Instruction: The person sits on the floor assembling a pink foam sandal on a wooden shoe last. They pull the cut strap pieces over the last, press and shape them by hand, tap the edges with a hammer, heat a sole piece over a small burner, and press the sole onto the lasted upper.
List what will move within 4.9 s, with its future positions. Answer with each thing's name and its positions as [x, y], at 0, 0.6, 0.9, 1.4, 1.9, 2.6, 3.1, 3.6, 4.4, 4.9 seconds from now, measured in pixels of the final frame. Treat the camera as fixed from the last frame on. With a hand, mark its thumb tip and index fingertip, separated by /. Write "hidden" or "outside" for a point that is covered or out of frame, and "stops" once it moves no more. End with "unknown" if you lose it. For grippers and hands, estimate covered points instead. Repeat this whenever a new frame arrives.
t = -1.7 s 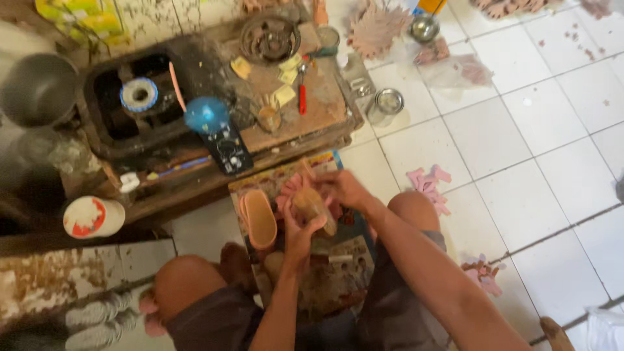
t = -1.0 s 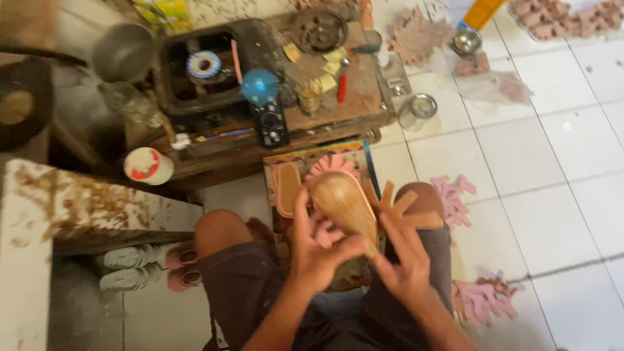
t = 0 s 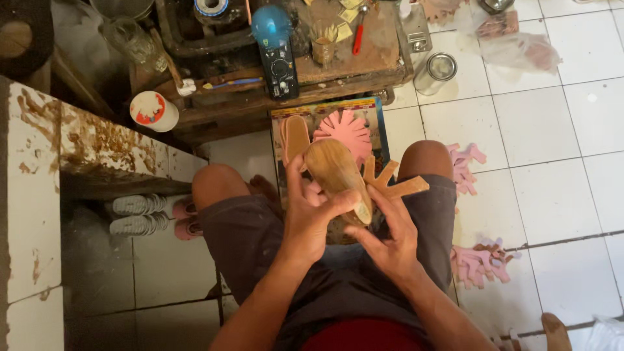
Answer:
wooden shoe last with pink-edged insole: [337, 175] [318, 183] [339, 219] [345, 246] [318, 199] [321, 190] [339, 205] [339, 187] [353, 255] [348, 277]
pink foam strap cutout with tan backing: [386, 189] [389, 186] [351, 195] [370, 214] [401, 241] [451, 224] [450, 224] [454, 238] [352, 231] [347, 261]
left hand: [355, 199]/[317, 152] [330, 200]/[297, 159] [357, 241]/[333, 183] [355, 283]/[336, 209] [333, 221]/[299, 172] [334, 207]/[301, 163] [336, 212]/[322, 178] [341, 193]/[322, 157] [365, 278]/[340, 205] [357, 303]/[336, 232]
right hand: [350, 226]/[374, 187] [382, 205]/[385, 186] [374, 220]/[372, 210] [361, 237]/[362, 201] [393, 217]/[400, 187] [440, 212]/[452, 205] [448, 220]/[448, 202] [452, 230]/[454, 216] [356, 239]/[374, 192] [356, 263]/[366, 232]

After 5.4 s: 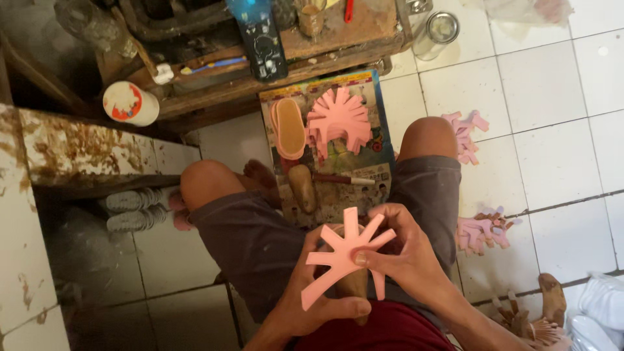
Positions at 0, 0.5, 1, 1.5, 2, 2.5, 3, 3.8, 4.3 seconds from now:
wooden shoe last with pink-edged insole: [351, 278] [357, 303] [357, 336] [357, 344] [360, 346] [355, 344] stops
pink foam strap cutout with tan backing: [347, 255] [352, 276] [349, 308] [354, 319] [354, 313] [349, 310] stops
left hand: [361, 305]/[340, 230] [367, 318]/[353, 245] [301, 338]/[313, 270] [346, 332]/[345, 286] [347, 322]/[343, 298] [344, 320]/[340, 296] [342, 322]/[340, 295] [341, 323]/[338, 294] [342, 326]/[339, 300]
right hand: [360, 253]/[369, 224] [360, 280]/[357, 268] [357, 316]/[351, 297] [360, 329]/[355, 302] [364, 328]/[350, 301] [355, 327]/[340, 293] [356, 328]/[342, 296] stops

